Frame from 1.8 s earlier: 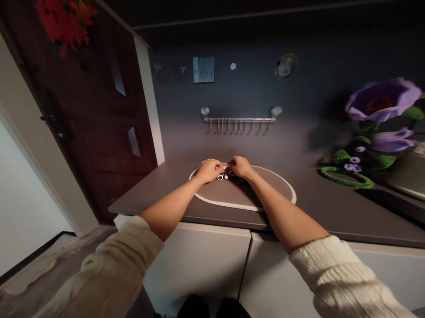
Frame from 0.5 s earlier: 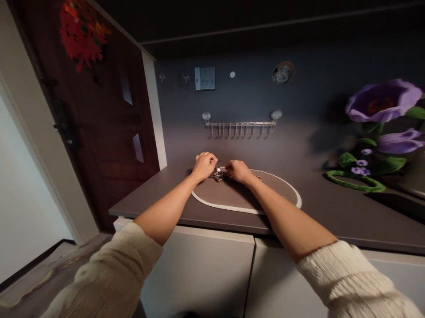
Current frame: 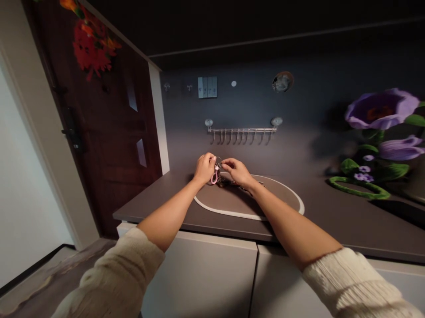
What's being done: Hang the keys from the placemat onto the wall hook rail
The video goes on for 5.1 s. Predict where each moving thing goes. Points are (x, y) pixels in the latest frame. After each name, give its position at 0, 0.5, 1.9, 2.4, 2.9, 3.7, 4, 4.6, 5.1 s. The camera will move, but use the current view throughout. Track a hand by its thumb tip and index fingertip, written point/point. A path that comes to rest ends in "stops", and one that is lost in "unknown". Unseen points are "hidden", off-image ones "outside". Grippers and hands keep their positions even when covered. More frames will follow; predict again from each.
pink loop keychain: (215, 175) (218, 172) (209, 149) stops
left hand: (214, 157)/(216, 160) (215, 158)/(217, 160) (202, 160)/(205, 164) (201, 160)/(204, 163) (201, 160)/(204, 163) (214, 174)/(216, 173) (219, 178)/(219, 177) (212, 177)/(213, 179) (211, 168)/(213, 170)
right hand: (223, 165)/(221, 164) (221, 162)/(222, 164) (216, 139)/(213, 140) unknown

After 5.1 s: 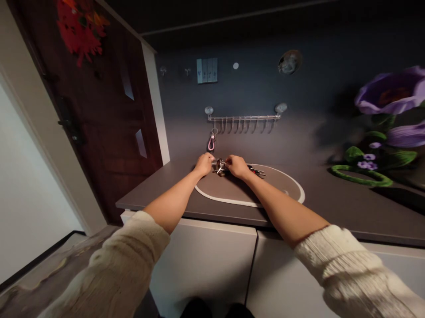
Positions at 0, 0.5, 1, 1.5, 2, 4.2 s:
keys with brown strap: (220, 167) (217, 161) (215, 162) (215, 165) (223, 161) (221, 141)
left hand: (212, 157)/(214, 160) (210, 148)/(213, 151) (211, 144)/(213, 148) (208, 144)/(211, 151) (215, 148)/(217, 151) (211, 152)/(213, 157)
right hand: (227, 164)/(225, 163) (222, 158)/(219, 157) (221, 155)/(219, 155) (225, 148)/(224, 152) (227, 146)/(226, 149) (222, 130)/(223, 132)

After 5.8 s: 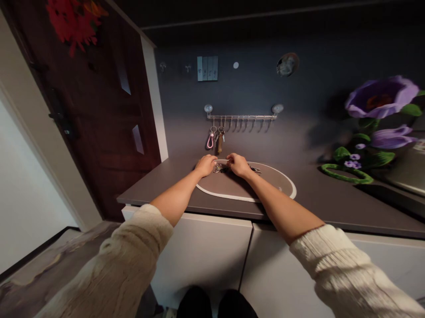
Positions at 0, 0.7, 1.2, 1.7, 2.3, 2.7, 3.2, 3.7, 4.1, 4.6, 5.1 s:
small silver key on ring: (218, 168) (218, 168) (218, 164) (220, 160) (221, 160) (223, 158) (228, 149) (227, 135) stops
left hand: (215, 162)/(218, 160) (217, 162)/(218, 163) (217, 157)/(219, 159) (219, 154)/(219, 155) (220, 154)/(221, 155) (218, 152)/(220, 157) (219, 157)/(220, 161) stops
right hand: (230, 164)/(225, 159) (228, 165)/(224, 162) (225, 163)/(222, 162) (223, 158)/(222, 160) (222, 156)/(223, 158) (226, 154)/(226, 156) (230, 147)/(231, 149) (230, 128)/(230, 130) (228, 127)/(228, 127) (228, 130)/(227, 129) (226, 133)/(228, 133)

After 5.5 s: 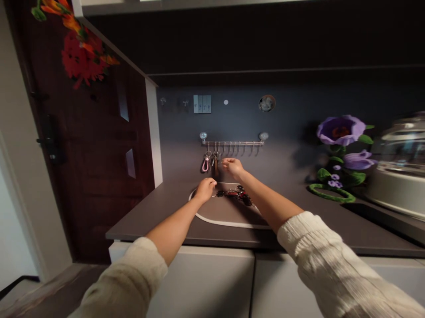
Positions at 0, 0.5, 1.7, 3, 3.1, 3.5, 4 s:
black-headed key: (220, 193) (220, 193) (221, 190) (220, 185) (221, 185) (223, 182) (227, 173)
right hand: (223, 162)/(223, 162) (226, 180)/(224, 178) (227, 188)/(222, 186) (222, 181)/(221, 183) (222, 181)/(221, 183) (225, 178)/(224, 180) (228, 168)/(228, 170)

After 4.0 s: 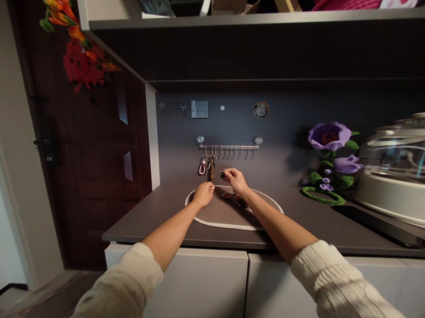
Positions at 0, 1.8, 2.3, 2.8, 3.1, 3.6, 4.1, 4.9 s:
black-headed key: (222, 176) (222, 162) stops
left hand: (212, 187)/(215, 189) (212, 188)/(215, 191) (214, 187)/(216, 187) (220, 190)/(223, 190) (219, 193)/(223, 194) (218, 197)/(221, 196) (217, 195)/(219, 196) (216, 189)/(219, 189)
right hand: (224, 171)/(224, 173) (222, 159)/(222, 160) (231, 167)/(229, 168) (233, 184)/(230, 184) (234, 188)/(231, 186) stops

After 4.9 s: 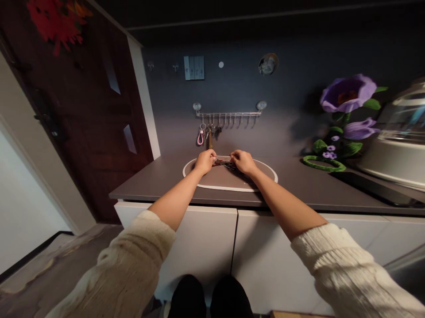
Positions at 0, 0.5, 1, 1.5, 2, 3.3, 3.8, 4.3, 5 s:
keys with red tag: (218, 162) (216, 161) (221, 162) (225, 160) (230, 154) (258, 130) (256, 132) stops
left hand: (214, 158)/(217, 158) (216, 153)/(217, 153) (221, 153)/(220, 152) (224, 154)/(222, 152) (224, 154)/(223, 159) (225, 158)/(224, 163) (224, 158)/(224, 163) (223, 158)/(223, 162) (218, 159)/(220, 160)
right hand: (232, 157)/(229, 157) (230, 156)/(227, 155) (225, 154)/(223, 155) (226, 153)/(225, 155) (231, 147)/(232, 149) (259, 123)/(258, 126) (257, 124)/(256, 128) unknown

